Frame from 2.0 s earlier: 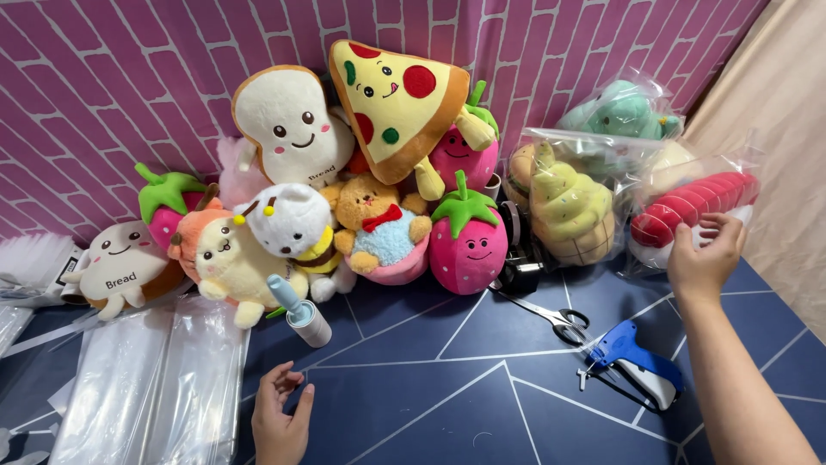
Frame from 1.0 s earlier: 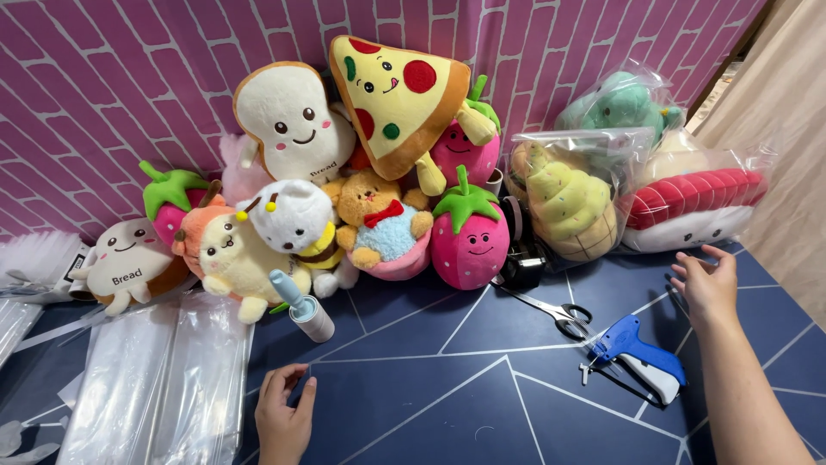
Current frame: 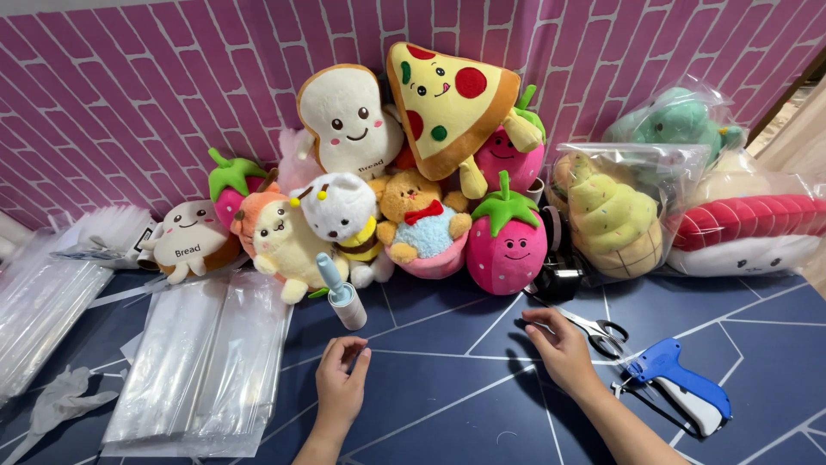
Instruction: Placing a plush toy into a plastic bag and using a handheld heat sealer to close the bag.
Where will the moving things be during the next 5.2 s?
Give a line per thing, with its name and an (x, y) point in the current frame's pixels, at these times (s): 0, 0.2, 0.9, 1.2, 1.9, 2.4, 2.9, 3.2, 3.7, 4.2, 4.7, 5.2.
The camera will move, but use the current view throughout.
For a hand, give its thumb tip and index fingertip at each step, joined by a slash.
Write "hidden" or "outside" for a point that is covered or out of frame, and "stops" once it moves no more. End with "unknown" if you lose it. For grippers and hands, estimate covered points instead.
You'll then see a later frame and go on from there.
left hand: (365, 350)/(367, 345) (364, 349)/(367, 345) (366, 350)/(368, 347) (366, 350)/(368, 347) (374, 354)/(375, 351) (390, 367)/(391, 350) (452, 338)/(449, 309) (489, 296)/(468, 256) (502, 291)/(474, 252) (503, 295)/(472, 256) (428, 286)/(393, 263) (421, 255)/(391, 232)
right hand: (530, 327)/(526, 318) (529, 329)/(524, 320) (530, 330)/(524, 324) (529, 328)/(525, 323) (531, 328)/(525, 323) (529, 327)/(525, 323) (529, 324)/(525, 321) (526, 326)/(523, 318) (525, 309)/(539, 269) (518, 310)/(537, 269) (492, 307)/(487, 286) (451, 296)/(450, 265)

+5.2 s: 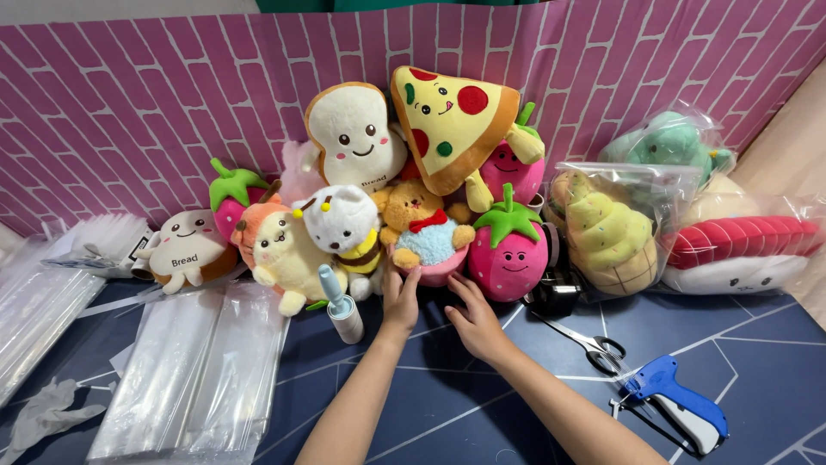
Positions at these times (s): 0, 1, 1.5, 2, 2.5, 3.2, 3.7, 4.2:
black-handled scissors: (591, 345) (591, 345) (591, 345) (591, 345) (589, 345) (582, 354) (533, 319) (528, 336)
lint roller with light blue handle: (342, 307) (342, 307) (342, 307) (318, 311) stops
left hand: (419, 266)/(390, 242) (355, 361)/(352, 347) (292, 349)/(286, 349) (340, 334)/(316, 314) (325, 341)/(290, 317) (324, 339)/(303, 320) (324, 340)/(305, 321) (317, 337)/(282, 319)
right hand: (448, 307)/(448, 276) (618, 372)/(605, 364) (626, 345)/(614, 338) (634, 346)/(623, 339) (590, 361)/(588, 338) (588, 372)/(605, 382) (535, 331)/(547, 342) (693, 442)/(684, 382)

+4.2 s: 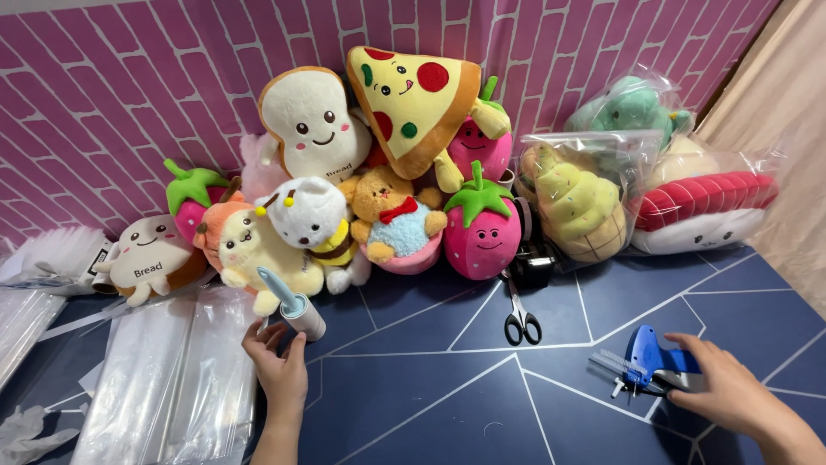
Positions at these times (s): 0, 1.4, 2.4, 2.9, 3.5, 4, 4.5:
black-handled scissors: (519, 314) (519, 314) (519, 314) (493, 308) (498, 312) stops
blue and white tagging gun: (658, 360) (581, 335) (537, 307) (541, 313) stops
left hand: (300, 335)/(262, 320) (300, 335)/(275, 319) stops
right hand: (674, 395)/(663, 340) (578, 361)/(593, 334) (532, 329)/(544, 305) (474, 375)/(478, 327) (485, 383)/(496, 339) (491, 379)/(499, 329) (765, 317)/(732, 279)

